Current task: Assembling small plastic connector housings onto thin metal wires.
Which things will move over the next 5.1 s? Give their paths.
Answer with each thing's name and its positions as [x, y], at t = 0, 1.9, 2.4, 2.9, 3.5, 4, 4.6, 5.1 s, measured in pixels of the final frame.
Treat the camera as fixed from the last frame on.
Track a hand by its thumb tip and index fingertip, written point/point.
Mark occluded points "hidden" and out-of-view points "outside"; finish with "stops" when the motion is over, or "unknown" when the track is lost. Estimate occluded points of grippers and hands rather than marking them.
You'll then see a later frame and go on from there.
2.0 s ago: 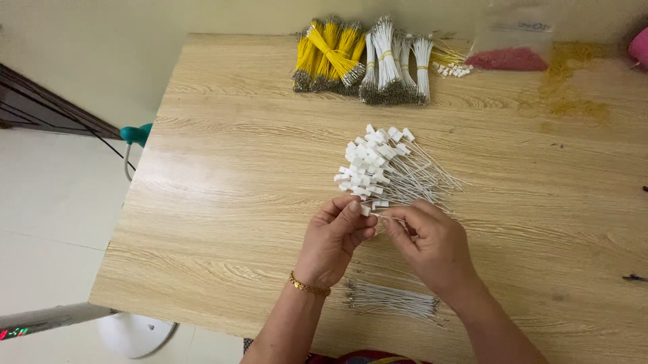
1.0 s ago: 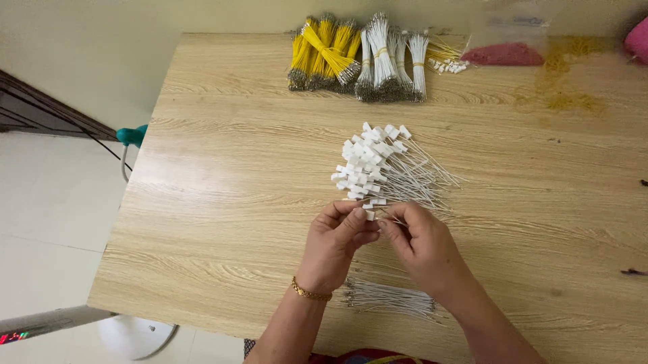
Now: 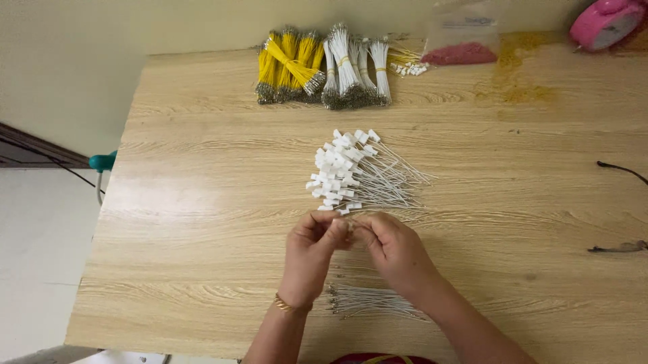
black-framed eyeglasses: [633, 243] [633, 243] [633, 243] outside [600, 256] [596, 309] outside outside
left hand: [340, 224]/[341, 218] [350, 215]/[334, 184] [451, 229]/[446, 200] outside [532, 284]/[543, 268] [520, 285]/[511, 242] outside outside
right hand: [358, 233]/[355, 225] outside unknown

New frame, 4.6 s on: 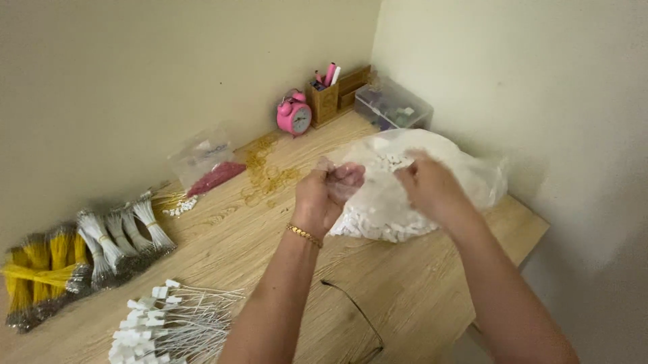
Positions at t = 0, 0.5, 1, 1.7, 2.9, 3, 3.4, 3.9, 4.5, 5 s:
large clear bag of white connectors: [403, 190] [384, 194] [370, 200] [370, 192] [360, 187] [356, 182] [358, 188] [356, 193] stops
handful of white connector housings: hidden hidden hidden hidden hidden hidden hidden [357, 176] [359, 167] [329, 193]
left hand: [332, 161]/[344, 168] [314, 153]/[328, 179] [309, 179]/[315, 193] [278, 145]/[290, 139] [323, 157]/[322, 131] [339, 166]/[342, 149] [327, 210]/[319, 209] [350, 173]/[330, 158] [354, 150]/[352, 147] [335, 179]/[338, 175]
right hand: [395, 174]/[399, 165] [386, 193]/[379, 175] [418, 153]/[413, 155] [451, 126]/[448, 123] [388, 245]/[381, 224] [379, 209]/[373, 197] [380, 150]/[379, 134] [354, 170]/[375, 156] [369, 154]/[372, 153] [359, 170]/[358, 165]

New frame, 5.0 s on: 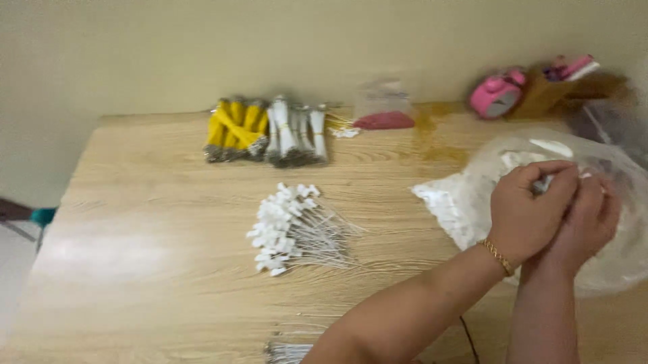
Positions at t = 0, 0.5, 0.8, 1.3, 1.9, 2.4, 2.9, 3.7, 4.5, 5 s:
black-framed eyeglasses: [470, 342] [470, 342] [470, 342] [470, 342] [470, 342] outside outside outside outside hidden
handful of white connector housings: [555, 187] [237, 209] [179, 239] [187, 240] [169, 248] [191, 251] [166, 273] stops
left hand: [569, 176]/[567, 174] [233, 204]/[237, 194] [174, 233]/[180, 226] [173, 226]/[180, 218] [210, 255]/[209, 243] [238, 284]/[243, 273] [271, 306]/[273, 290] [309, 338]/[316, 306] outside unknown
right hand: [588, 183]/[588, 177] [252, 198]/[252, 192] [182, 230]/[186, 225] [182, 222]/[184, 213] [281, 270]/[280, 262] outside/[472, 349] [429, 344]/[439, 312] [328, 343]/[321, 315] outside outside

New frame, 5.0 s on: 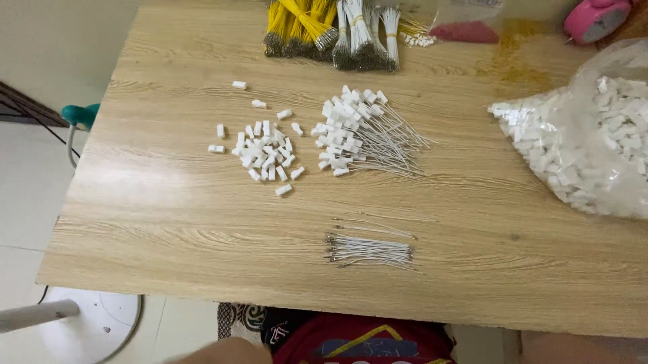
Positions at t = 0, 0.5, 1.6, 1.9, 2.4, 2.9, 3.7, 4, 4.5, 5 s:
white connector housing: [297, 173] [297, 173] [286, 158] [333, 175] [341, 178] [343, 181] [348, 179] [348, 159] hidden hidden
thin white wire: [397, 216] [397, 216] [362, 212] [370, 174] [375, 180] [384, 179] [372, 182] [370, 163] hidden hidden
white connector housing: [297, 128] [297, 128] [297, 128] [297, 128] [297, 128] [297, 128] [297, 128] [297, 128] [293, 122] [310, 139]
thin white wire: [377, 225] [377, 225] hidden hidden hidden hidden hidden hidden [356, 205] [360, 186]
right hand: outside/[433, 327] [488, 320]/[487, 299] [362, 212]/[368, 210] [369, 190]/[373, 190] [369, 187]/[368, 183] [373, 185]/[379, 182] [361, 184]/[364, 180] [359, 166]/[363, 166] [348, 211]/[355, 200] [358, 190]/[361, 188]

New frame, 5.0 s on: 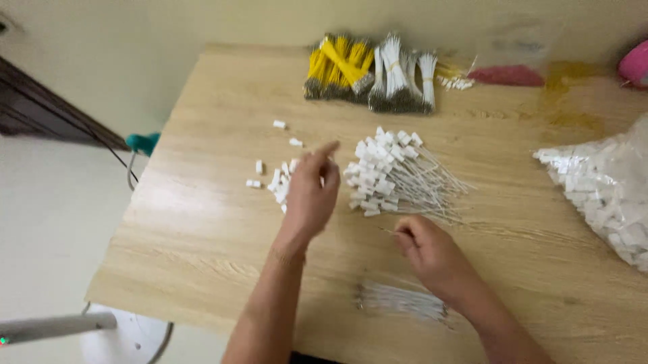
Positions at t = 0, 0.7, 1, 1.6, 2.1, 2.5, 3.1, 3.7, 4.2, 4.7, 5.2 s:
white connector housing: [348, 184] [389, 233] [389, 233] [384, 229] [388, 229] [387, 218] [387, 239] stops
thin white wire: [397, 233] [426, 238] [428, 239] [420, 240] [421, 237] [415, 228] [421, 224] [421, 224] hidden hidden hidden
white connector housing: [320, 168] [320, 168] [320, 168] [320, 168] [320, 168] [320, 168] [326, 173] [330, 176] [382, 215] stops
small bunch of thin white wires: hidden hidden hidden hidden hidden hidden [384, 276] [394, 254] [424, 221] stops
left hand: [333, 165]/[335, 145] [372, 224]/[377, 212] [372, 227]/[376, 216] [368, 224]/[372, 214] [375, 224]/[377, 216] [381, 215]/[381, 209] [323, 157]/[323, 153] [344, 169]/[344, 154] [378, 216]/[381, 203] [375, 212]/[378, 204] [371, 211]/[372, 204]
right hand: [394, 237]/[398, 234] [415, 242]/[416, 231] [415, 242]/[416, 230] [407, 246]/[414, 237] [407, 241]/[411, 233] [400, 230]/[406, 223] [381, 271]/[387, 256] [396, 264]/[405, 265] [409, 226]/[407, 222] [409, 229]/[409, 227] [408, 229]/[408, 229]

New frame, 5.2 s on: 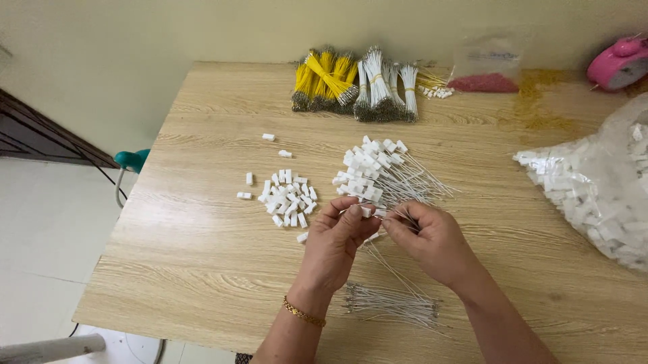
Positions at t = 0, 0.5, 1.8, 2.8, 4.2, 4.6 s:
small bunch of thin white wires: [403, 220] [402, 220] [397, 212] [399, 226] [389, 230] [391, 229]
white connector housing: [302, 238] [302, 238] hidden [370, 226] [360, 223] [364, 227]
left hand: [353, 208]/[355, 202] [356, 210]/[359, 205] [343, 215]/[337, 205] [367, 225]/[373, 221] [343, 211]/[360, 219] [353, 214]/[368, 222]
right hand: [389, 225]/[389, 225] [385, 224]/[386, 221] [389, 215]/[394, 221] [384, 230]/[384, 230] [379, 237]/[380, 229] [380, 235]/[384, 229]

